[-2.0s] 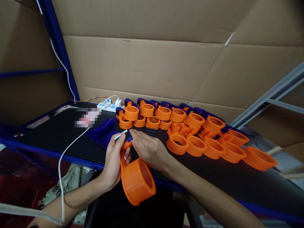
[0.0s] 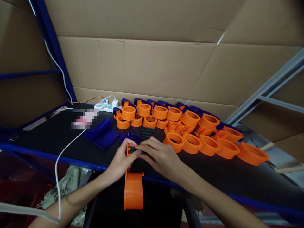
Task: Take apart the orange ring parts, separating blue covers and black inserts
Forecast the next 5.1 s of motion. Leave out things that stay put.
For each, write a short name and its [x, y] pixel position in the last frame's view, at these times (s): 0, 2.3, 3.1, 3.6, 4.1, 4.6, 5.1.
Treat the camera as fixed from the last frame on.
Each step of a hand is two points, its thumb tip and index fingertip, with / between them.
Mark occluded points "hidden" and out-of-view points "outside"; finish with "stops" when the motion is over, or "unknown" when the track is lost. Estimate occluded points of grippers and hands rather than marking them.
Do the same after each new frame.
orange ring part: [133, 186] [266, 150] [184, 134] stops
orange ring part: [231, 134] [231, 134] [231, 134] [232, 134] [251, 125] [177, 168] [156, 192]
small blue cap: hidden hidden hidden hidden [230, 113] [137, 152] [139, 155]
long blue cover: [227, 126] [227, 126] [227, 126] [240, 119] [248, 115] [161, 148] [160, 154]
left hand: [140, 149]/[136, 146] [139, 150]/[143, 149] [140, 152]/[144, 152] [141, 152]/[145, 155] [141, 152]/[145, 156] [135, 156]/[141, 139] [139, 158]/[143, 150]
right hand: [143, 154]/[137, 148] [251, 149]/[259, 138] [191, 129]/[194, 123] [229, 122]/[236, 128] [243, 121]/[260, 120] [167, 173]/[177, 147] [156, 165]/[146, 153]

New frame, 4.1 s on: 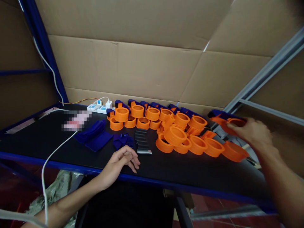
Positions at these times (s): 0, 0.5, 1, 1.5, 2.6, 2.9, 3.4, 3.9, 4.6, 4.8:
orange ring part: [233, 125] [161, 167] [144, 192] [143, 197] [120, 209] [121, 207] [139, 187] [136, 190] [131, 195] [130, 195]
small blue cap: [216, 115] [129, 153] [131, 157] [125, 155] [125, 172] [126, 169] [127, 151] [127, 148] [128, 141] hidden
long blue cover: [230, 117] [149, 148] [149, 154] [150, 159] [100, 137] stops
serrated metal blade: hidden hidden hidden hidden hidden hidden hidden [119, 145] [123, 148] [126, 151]
left hand: [133, 153]/[137, 157] [127, 157]/[133, 141] [131, 159]/[136, 151] [125, 160]/[137, 149] [117, 163]/[141, 167] [117, 159]/[142, 166] [119, 145]/[127, 145] [122, 145]/[125, 152] [128, 149]/[131, 152] [135, 154]/[135, 153]
right hand: [226, 121]/[241, 120] [157, 172]/[167, 147] [147, 165]/[137, 154] [153, 141]/[148, 138] [108, 132]/[107, 129] [107, 130]/[106, 125] [128, 165]/[121, 146] [135, 155]/[128, 147] [134, 140]/[127, 138] [133, 144]/[129, 146]

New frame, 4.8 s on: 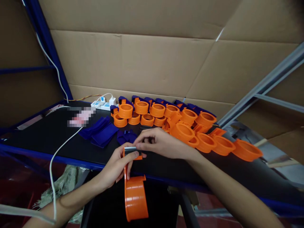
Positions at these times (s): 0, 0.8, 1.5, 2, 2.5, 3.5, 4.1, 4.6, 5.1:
orange ring part: [135, 193] [137, 191] [136, 189] [136, 189] [136, 189] [247, 121] [222, 127] stops
orange ring part: [207, 119] [207, 119] [207, 119] [207, 119] [207, 119] [207, 119] [207, 119] [214, 112] [149, 159]
small blue cap: hidden hidden hidden hidden hidden hidden hidden [197, 102] [118, 136]
long blue cover: [201, 111] [201, 111] [201, 111] [201, 111] [201, 111] [201, 111] [201, 111] [210, 103] [140, 136]
serrated metal blade: [131, 148] [149, 149] stops
black insert: [131, 152] [136, 150] [156, 136] [156, 141] hidden hidden hidden hidden hidden
left hand: [140, 151]/[140, 150] [142, 151]/[141, 149] [138, 147]/[139, 148] [137, 147]/[139, 148] [138, 147]/[139, 148] [138, 149]/[143, 148] [137, 149]/[143, 152] [138, 149]/[144, 152] [121, 140]/[133, 133]
right hand: [138, 142]/[134, 143] [150, 150]/[142, 142] [163, 138]/[160, 135] [162, 139]/[160, 138] [161, 137]/[157, 134] [238, 121]/[245, 114] [214, 106]/[213, 108] [217, 104]/[217, 104] [157, 145]/[146, 138]

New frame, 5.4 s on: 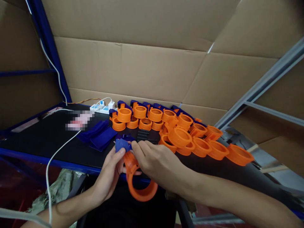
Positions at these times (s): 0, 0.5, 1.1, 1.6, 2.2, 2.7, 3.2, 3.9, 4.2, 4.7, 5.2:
orange ring part: [141, 181] [141, 186] [129, 194] [123, 201] [127, 178] [128, 181] [128, 185] [126, 186] [126, 187] stops
small blue cap: [122, 146] [129, 146] [118, 150] [115, 162] [117, 145] [120, 141] [130, 135] hidden hidden hidden hidden
long blue cover: [139, 147] [140, 155] [142, 138] [101, 133] [104, 136] stops
serrated metal blade: hidden hidden hidden hidden hidden [116, 136] [119, 140] [133, 144] [146, 152] stops
black insert: hidden hidden hidden hidden hidden hidden [122, 144] [125, 148] [126, 148] [132, 151] [152, 137]
left hand: [125, 149]/[130, 144] [130, 149]/[135, 148] [120, 151]/[129, 148] [113, 161]/[129, 148] [106, 141]/[123, 136] [116, 139]/[120, 146] [119, 141]/[119, 147] [129, 148]/[129, 145] [129, 148]/[130, 146] [136, 153]/[134, 149] [132, 148]/[132, 147]
right hand: [143, 153]/[138, 154] [144, 155]/[142, 157] [142, 125]/[137, 117] [110, 132]/[107, 129] [124, 124]/[118, 122] [124, 148]/[122, 137] [135, 131]/[133, 128] [142, 143]/[142, 145] [156, 152]/[154, 153] [142, 158]/[134, 148] [158, 138]/[156, 136]

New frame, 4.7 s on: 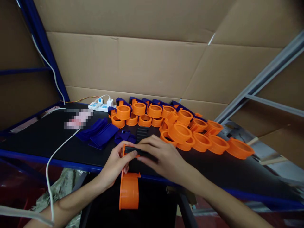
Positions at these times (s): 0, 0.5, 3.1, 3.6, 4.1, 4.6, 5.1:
orange ring part: [129, 187] [128, 186] [225, 129] stops
orange ring part: [199, 125] [199, 125] [199, 125] [200, 123] [223, 107] [152, 160] [140, 180]
small blue cap: hidden hidden hidden hidden [201, 98] [129, 136] [127, 147]
long blue cover: hidden hidden hidden hidden [218, 99] [148, 140] [137, 150]
black insert: [132, 149] [152, 134] hidden hidden hidden hidden hidden
left hand: [136, 150]/[134, 147] [132, 146]/[132, 144] [135, 149]/[141, 149] [136, 151]/[142, 152] [136, 151]/[142, 153] [131, 146]/[137, 136] [132, 148]/[133, 142]
right hand: [142, 155]/[134, 145] [158, 134]/[156, 132] [205, 114]/[204, 112] [196, 116]/[196, 113] [224, 100]/[225, 98] [159, 149]/[156, 148] [142, 158]/[134, 152]

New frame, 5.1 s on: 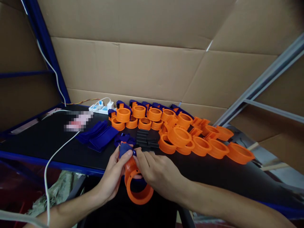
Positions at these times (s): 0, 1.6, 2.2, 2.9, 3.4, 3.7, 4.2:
orange ring part: [138, 184] [136, 182] [128, 186] [131, 188] [131, 191] [131, 190] [130, 194]
small blue cap: [125, 150] [124, 148] [160, 112] [125, 135] hidden hidden hidden
long blue cover: [136, 153] [102, 136] stops
serrated metal blade: hidden hidden [110, 142] [122, 143] [136, 146] [144, 153] hidden
black insert: hidden hidden [114, 145] [123, 147] [128, 150] [128, 150] [131, 153]
right hand: [141, 162]/[132, 155] [127, 154]/[126, 143] [145, 127]/[141, 127] [134, 139]/[125, 133] [143, 146]/[143, 147] [149, 152]/[148, 154] [140, 157]/[133, 151]

